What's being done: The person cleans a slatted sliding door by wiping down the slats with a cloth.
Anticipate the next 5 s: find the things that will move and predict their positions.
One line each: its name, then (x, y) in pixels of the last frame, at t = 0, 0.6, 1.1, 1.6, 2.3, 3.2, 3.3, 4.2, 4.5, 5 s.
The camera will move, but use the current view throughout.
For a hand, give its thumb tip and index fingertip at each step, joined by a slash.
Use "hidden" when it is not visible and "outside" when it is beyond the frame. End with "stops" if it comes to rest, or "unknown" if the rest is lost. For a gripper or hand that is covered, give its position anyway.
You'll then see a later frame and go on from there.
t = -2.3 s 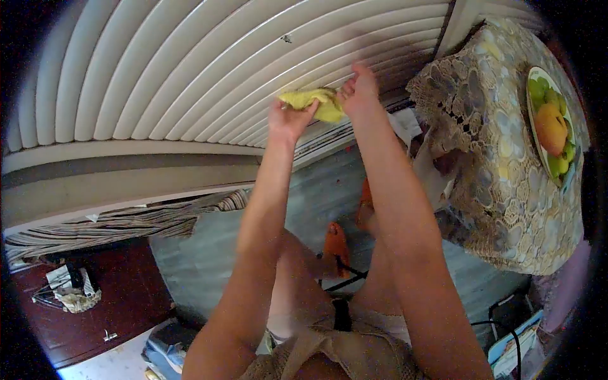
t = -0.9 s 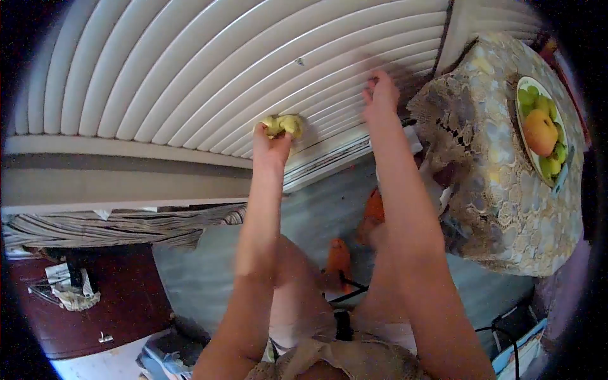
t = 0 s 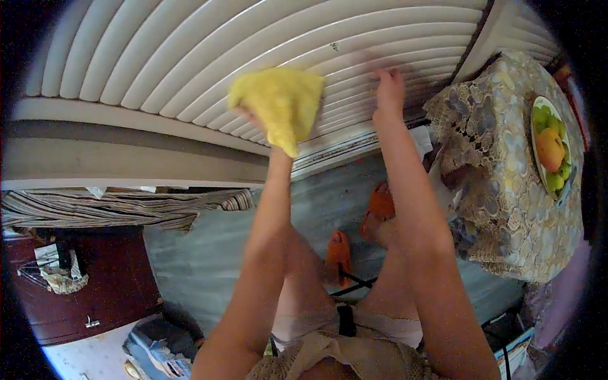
yellow cleaning cloth: (279, 103) (286, 96) (291, 94) (272, 108) (277, 104) (302, 92) (298, 96) (277, 136) (299, 167) (300, 134)
left hand: (246, 104)/(268, 80) (262, 93)/(238, 79) (306, 99)/(266, 82) (302, 115)/(284, 100) (297, 111)/(284, 95) (321, 108)/(308, 85) (318, 108)/(303, 82) (279, 133)/(273, 123) (298, 143)/(297, 126) (296, 118)/(306, 116)
right hand: (377, 70)/(381, 70) (377, 69)/(385, 68) (374, 71)/(378, 69) (371, 70)/(386, 69) (373, 72)/(383, 69) (323, 82)/(305, 82) (321, 78)/(298, 83) (288, 127)/(296, 116) (280, 148)/(281, 129) (297, 101)/(309, 93)

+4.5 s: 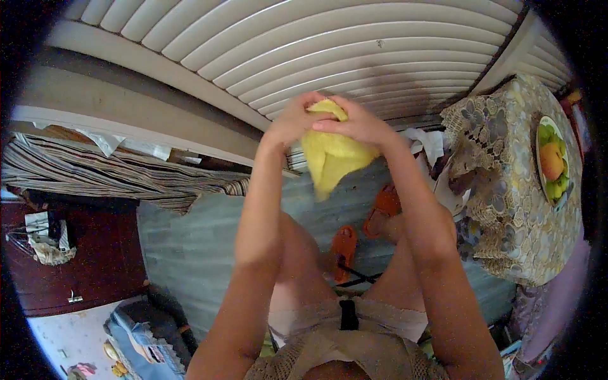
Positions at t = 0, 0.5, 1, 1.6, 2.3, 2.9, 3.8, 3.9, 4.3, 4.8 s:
yellow cleaning cloth: (331, 147) (337, 115) (226, 89) (257, 88) (327, 54) (285, 98) (263, 135) (273, 135) (286, 114) (310, 125)
left hand: (334, 123)/(333, 109) (340, 98)/(344, 101) (280, 73)/(272, 79) (287, 94)/(281, 79) (256, 107)/(260, 103) (266, 90)/(280, 88) (232, 101)/(248, 88) (230, 99)/(247, 89) (211, 106)/(222, 98) (235, 104)/(236, 103)
right hand: (317, 125)/(316, 109) (341, 84)/(349, 80) (353, 87)/(367, 71) (275, 123)/(277, 76) (315, 69)/(328, 26) (285, 111)/(275, 68) (308, 137)/(309, 131) (290, 147)/(288, 144) (349, 73)/(320, 79) (362, 86)/(366, 84)

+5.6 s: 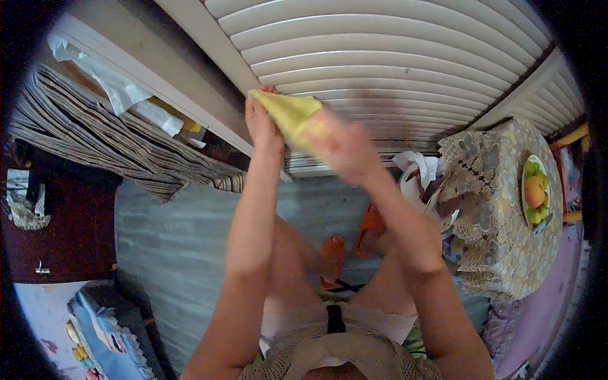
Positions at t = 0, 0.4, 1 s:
yellow cleaning cloth: (295, 118) (328, 139) (339, 119)
left hand: (253, 92)/(264, 86) (327, 104)/(350, 97) (337, 109)/(329, 97)
right hand: (304, 140)/(309, 123) (327, 108)/(339, 103) (329, 116)/(317, 116)

